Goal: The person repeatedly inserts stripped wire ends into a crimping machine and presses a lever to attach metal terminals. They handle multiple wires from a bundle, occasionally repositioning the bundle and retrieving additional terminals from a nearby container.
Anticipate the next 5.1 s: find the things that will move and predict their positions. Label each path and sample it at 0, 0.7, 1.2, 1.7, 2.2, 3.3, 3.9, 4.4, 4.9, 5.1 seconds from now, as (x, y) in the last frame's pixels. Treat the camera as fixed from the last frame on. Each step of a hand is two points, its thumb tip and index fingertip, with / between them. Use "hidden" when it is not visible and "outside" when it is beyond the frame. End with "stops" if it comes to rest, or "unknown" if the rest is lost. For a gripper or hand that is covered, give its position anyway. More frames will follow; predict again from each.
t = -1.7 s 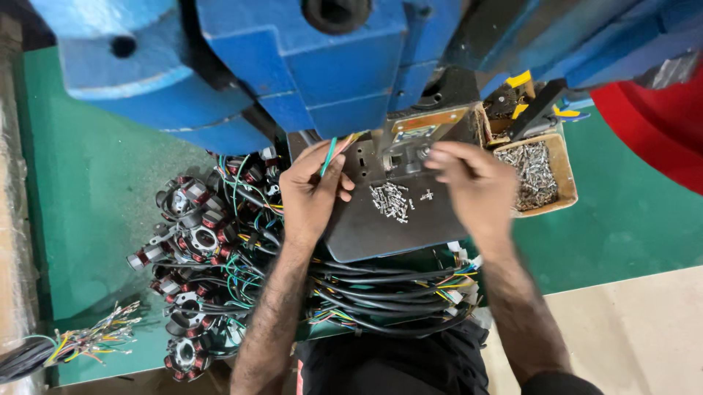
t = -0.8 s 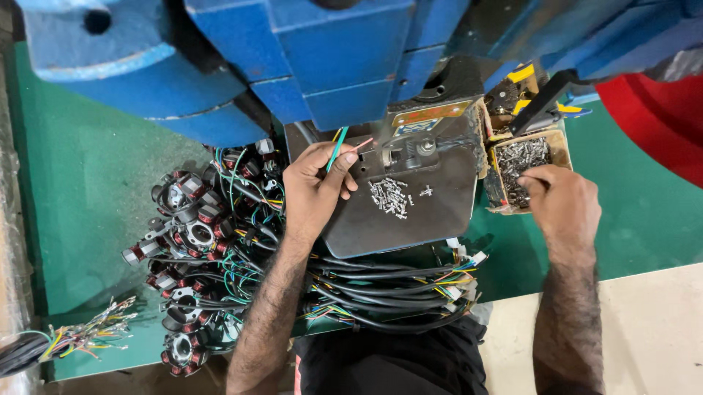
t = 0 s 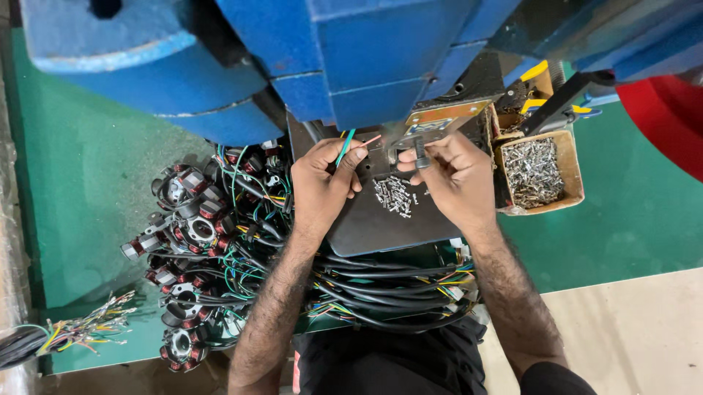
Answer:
black wire harness with teal and red leads: (344, 149) (344, 151) (347, 147) (348, 144) (325, 144) (336, 153) (340, 145) (344, 157) (343, 159) (288, 159)
left hand: (362, 152)/(362, 148) (363, 152)/(364, 146) (365, 151)/(365, 145) (362, 151)/(364, 144) (344, 144)/(347, 133) (352, 158)/(354, 148) (355, 148)/(353, 142) (361, 151)/(356, 146) (360, 152)/(359, 145) (290, 144)/(296, 152)
right hand: (421, 156)/(415, 150) (411, 156)/(405, 150) (414, 148)/(404, 142) (415, 147)/(405, 139) (438, 199)/(430, 191) (415, 156)/(412, 147) (408, 153)/(403, 146) (411, 151)/(405, 148) (411, 150)/(403, 145) (442, 159)/(437, 150)

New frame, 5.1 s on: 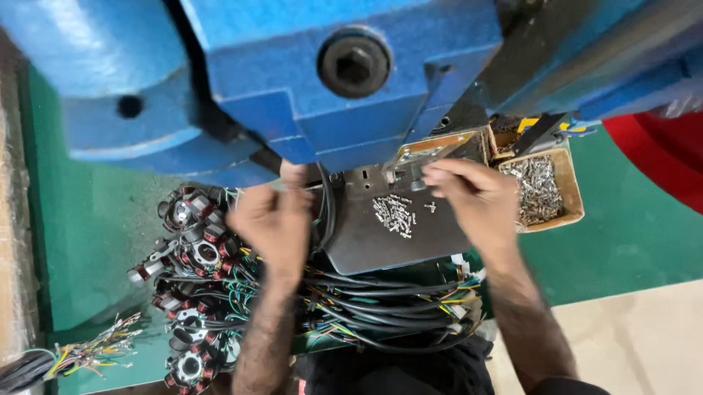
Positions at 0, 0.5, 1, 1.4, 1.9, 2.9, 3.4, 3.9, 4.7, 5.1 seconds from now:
black wire harness with teal and red leads: (292, 181) (298, 154) (311, 155) stops
black wire harness with white plug and blue, yellow and red leads: hidden hidden (437, 286) (388, 257) (344, 206) (339, 174) (353, 174) (365, 166) (367, 169) (371, 91)
small silver crimp terminal: hidden hidden hidden hidden hidden (428, 211) (429, 185) (394, 180) (390, 180) hidden
left hand: (294, 166)/(300, 173) (301, 153)/(288, 130) (442, 295)/(446, 283) (389, 291)/(396, 272) (344, 214)/(350, 215) (344, 179)/(341, 177) (357, 176)/(351, 168) (369, 172)/(365, 166) (370, 179)/(368, 174) (374, 100)/(370, 93)
right hand: (441, 175)/(436, 167) (534, 207)/(539, 197) (527, 202)/(532, 199) (524, 204)/(533, 201) (495, 206)/(495, 201) (435, 219)/(433, 207) (443, 193)/(434, 178) (409, 181)/(406, 174) (406, 174)/(397, 168) (419, 106)/(406, 94)

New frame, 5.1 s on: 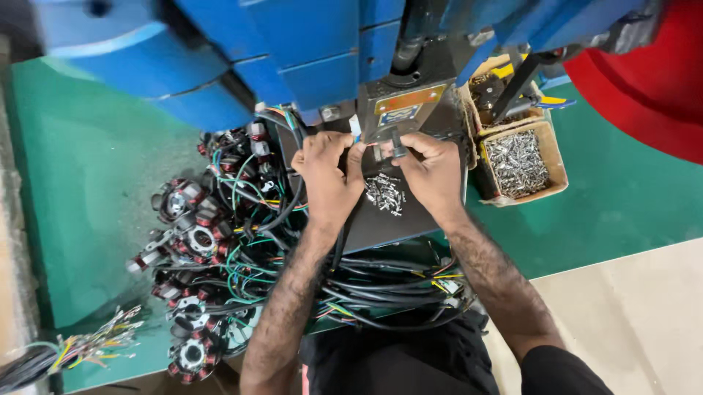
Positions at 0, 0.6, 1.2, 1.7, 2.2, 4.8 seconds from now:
black wire harness with white plug and blue, yellow and red leads: (357, 142) (319, 168) (354, 162) (353, 159) (356, 158) (347, 160)
small silver crimp terminal: hidden (426, 200) (399, 174) (381, 158) (380, 157) hidden
left hand: (360, 149)/(356, 143) (327, 168)/(332, 162) (355, 167)/(353, 154) (354, 164)/(350, 154) (357, 164)/(353, 154) (349, 156)/(346, 147)
right hand: (399, 151)/(387, 142) (436, 193)/(435, 182) (408, 184)/(405, 172) (391, 165)/(387, 155) (392, 158)/(384, 153) (432, 197)/(426, 186)

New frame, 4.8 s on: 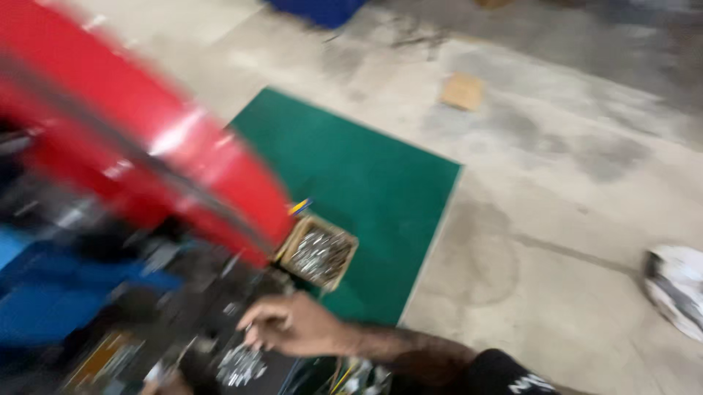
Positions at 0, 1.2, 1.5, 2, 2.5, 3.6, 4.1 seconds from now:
black wire harness with white plug and blue, yellow and red leads: (161, 375) (178, 358) (178, 357) outside outside stops
black wire harness with white plug and yellow, green and red leads: hidden hidden hidden hidden outside (287, 392) (303, 383)
left hand: (166, 367)/(160, 362) (184, 359)/(171, 355) (183, 360)/(172, 356) outside outside outside/(281, 390) outside/(295, 382)
right hand: (257, 331)/(247, 327) (219, 322)/(205, 327) (218, 320)/(205, 325) (276, 294)/(267, 292) (319, 250)/(319, 239) (307, 321)/(282, 307) (356, 343)/(339, 345)

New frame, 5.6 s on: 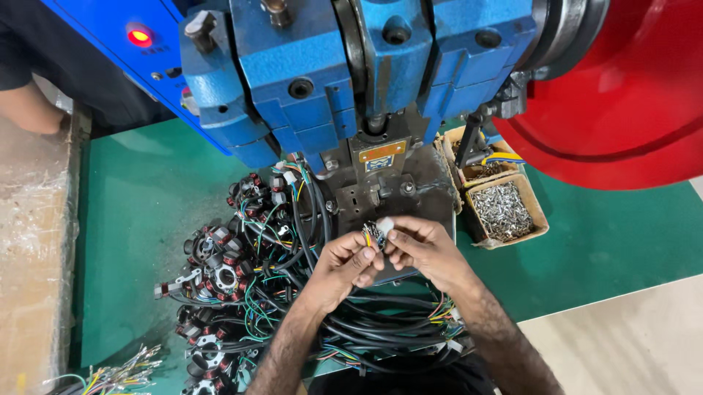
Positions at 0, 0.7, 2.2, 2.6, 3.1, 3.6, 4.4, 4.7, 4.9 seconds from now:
black wire harness with white plug and yellow, green and red leads: (372, 238) (326, 204) (346, 197) (346, 197) (345, 196) (348, 196) stops
small silver crimp terminal: hidden hidden hidden hidden (396, 235) (401, 206) (378, 195) hidden hidden
left hand: (368, 250)/(375, 250) (333, 208)/(334, 206) (350, 202)/(351, 193) (351, 201)/(351, 193) (351, 200)/(351, 193) (354, 200)/(353, 191) (359, 197)/(356, 188) (358, 195)/(356, 187) (355, 205)/(359, 194)
right hand: (396, 235)/(385, 225) (404, 207)/(398, 202) (491, 215)/(494, 207) (498, 215)/(500, 207) (405, 243)/(400, 235) (408, 214)/(404, 207) (393, 193)/(383, 190) stops

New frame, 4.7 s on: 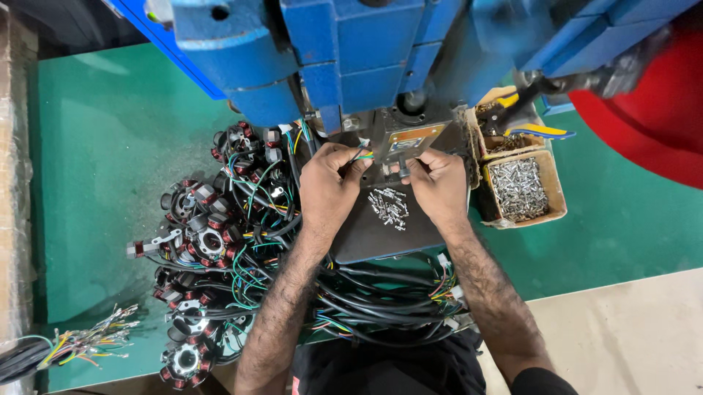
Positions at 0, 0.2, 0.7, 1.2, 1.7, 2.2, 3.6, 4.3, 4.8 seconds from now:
black wire harness with white plug and yellow, green and red leads: (361, 156) (364, 161) (353, 168) (351, 162) (357, 160) (359, 159) (352, 165) (363, 158) (360, 158)
small silver crimp terminal: hidden hidden (403, 220) (405, 182) (391, 158) hidden hidden hidden hidden
small silver crimp terminal: hidden hidden hidden hidden hidden hidden (400, 186) (388, 157) hidden
left hand: (368, 159)/(366, 149) (364, 170)/(370, 158) (360, 172)/(363, 164) (357, 166)/(358, 167) (363, 163)/(366, 156) (364, 162)/(366, 154) (358, 172)/(354, 164) (369, 162)/(364, 151) (369, 162)/(364, 151)
right hand: (407, 158)/(395, 154) (402, 158)/(394, 156) (414, 222)/(407, 216) (414, 187)/(409, 180) (405, 162)/(398, 158) (407, 158)/(397, 151) (407, 191)/(406, 181) (403, 162)/(396, 154) (405, 157)/(396, 155)

